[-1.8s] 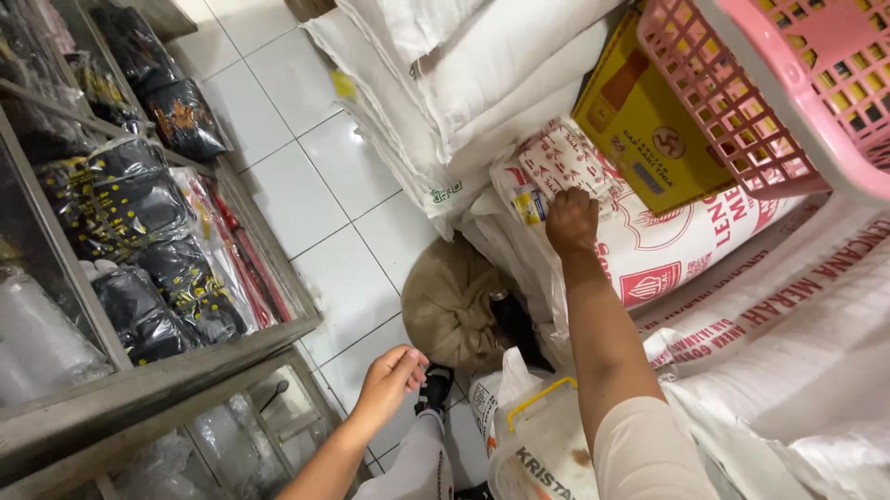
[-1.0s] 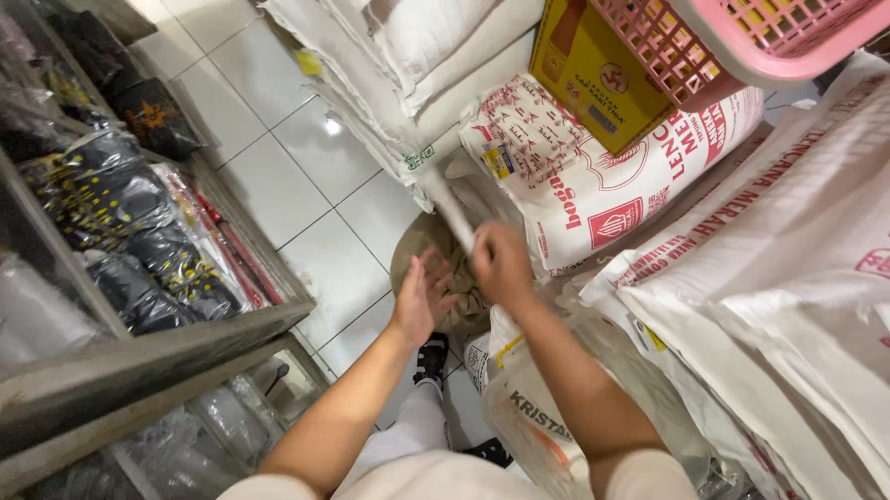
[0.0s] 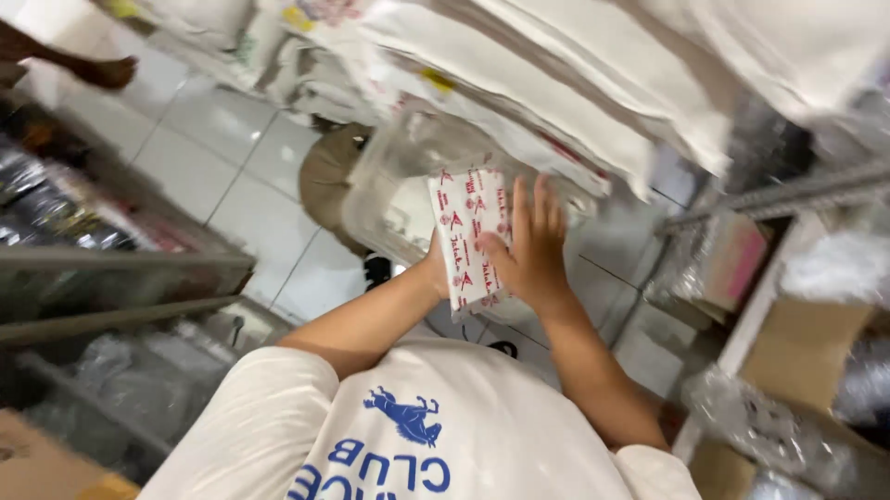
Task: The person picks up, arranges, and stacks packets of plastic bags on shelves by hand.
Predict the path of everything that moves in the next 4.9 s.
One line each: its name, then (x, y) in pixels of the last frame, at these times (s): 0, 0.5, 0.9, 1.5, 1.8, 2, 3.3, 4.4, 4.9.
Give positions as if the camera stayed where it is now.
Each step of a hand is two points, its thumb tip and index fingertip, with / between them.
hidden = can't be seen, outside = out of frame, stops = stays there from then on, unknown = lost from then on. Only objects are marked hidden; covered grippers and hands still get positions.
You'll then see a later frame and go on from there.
white plastic-bag packet with red print: (469, 236) (699, 280) (778, 363) (845, 353) outside outside outside outside hidden
left hand: (463, 195)/(508, 202) (718, 409)/(753, 346) (741, 368)/(787, 297) (782, 407)/(836, 356) outside/(863, 286) outside outside (834, 254)/(850, 231) (551, 215)/(549, 198)
right hand: (471, 240)/(509, 182) (742, 324)/(705, 263) (824, 412)/(795, 320) (834, 362)/(790, 307) outside outside outside outside (591, 220)/(581, 200)

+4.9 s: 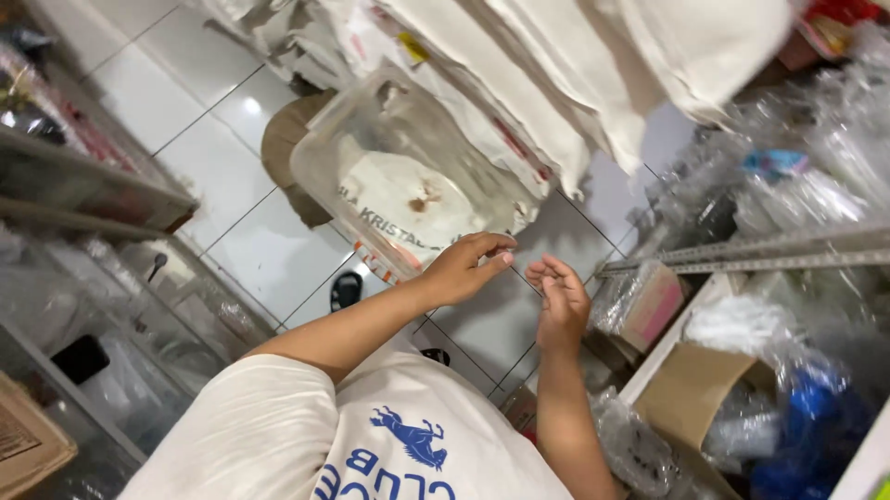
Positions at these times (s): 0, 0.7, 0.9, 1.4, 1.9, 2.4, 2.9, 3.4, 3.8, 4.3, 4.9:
white plastic-bag packet with red print: hidden outside outside outside (273, 85) (441, 178) (546, 337) (742, 492) outside outside outside
left hand: (509, 262)/(514, 247) (308, 135)/(323, 139) (265, 134)/(281, 140) (260, 169)/(272, 173) (250, 90)/(300, 84) (413, 142)/(477, 160) (543, 275)/(593, 316) outside outside outside outside
right hand: (550, 281)/(546, 259) (371, 101)/(371, 92) (370, 39)/(371, 27) (385, 11)/(389, 9) (292, 125)/(294, 118) (436, 189)/(469, 145) (543, 331)/(609, 313) outside/(754, 461) outside/(787, 461) outside outside

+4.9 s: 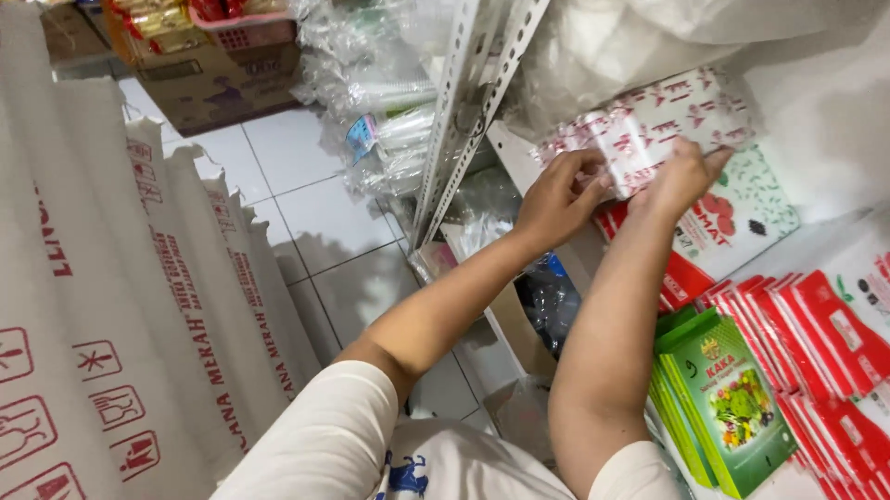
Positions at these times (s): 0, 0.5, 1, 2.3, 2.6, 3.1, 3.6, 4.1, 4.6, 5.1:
white plastic-bag packet with red print: (667, 128) (723, 145) stops
left hand: (607, 179)/(602, 156) (627, 177)/(620, 154) (559, 463)/(558, 424) outside outside outside outside outside outside outside
right hand: (682, 142)/(737, 132) (695, 199)/(743, 177) outside/(662, 453) outside outside outside outside outside outside outside

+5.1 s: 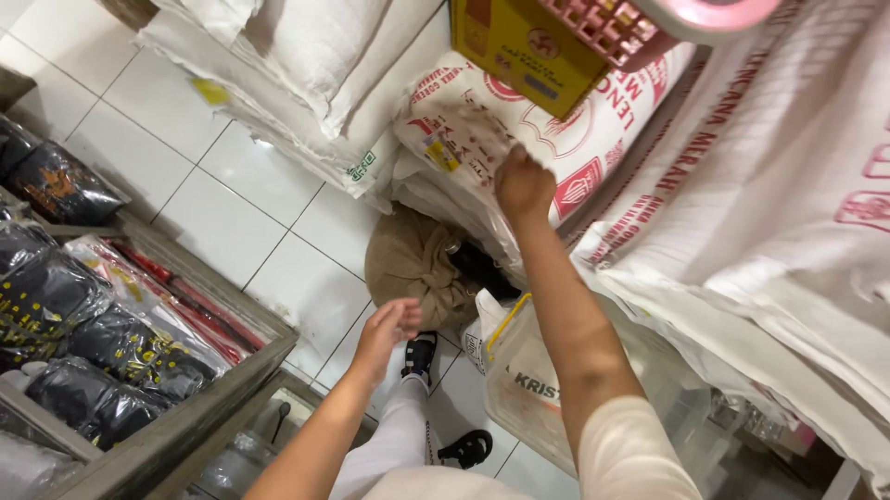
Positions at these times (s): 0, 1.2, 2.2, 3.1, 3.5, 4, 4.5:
white plastic-bag packet with red print: (480, 136) outside outside outside outside outside outside
left hand: (398, 305)/(417, 301) outside outside outside outside outside outside
right hand: (510, 167)/(515, 165) outside outside outside outside outside outside

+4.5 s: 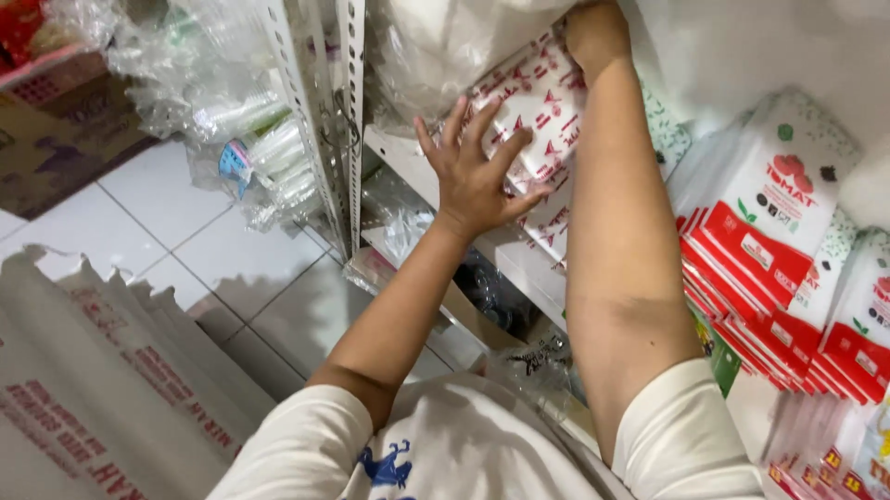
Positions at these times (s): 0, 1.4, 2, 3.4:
white plastic-bag packet with red print: (556, 219) (580, 170) (554, 89) (552, 88)
left hand: (554, 188)/(529, 137) (531, 198)/(527, 142) (529, 175)/(497, 121) (532, 175)/(489, 104)
right hand: (562, 18)/(564, 33) (517, 225)/(539, 170) (504, 118)/(501, 85) (606, 22)/(625, 9)

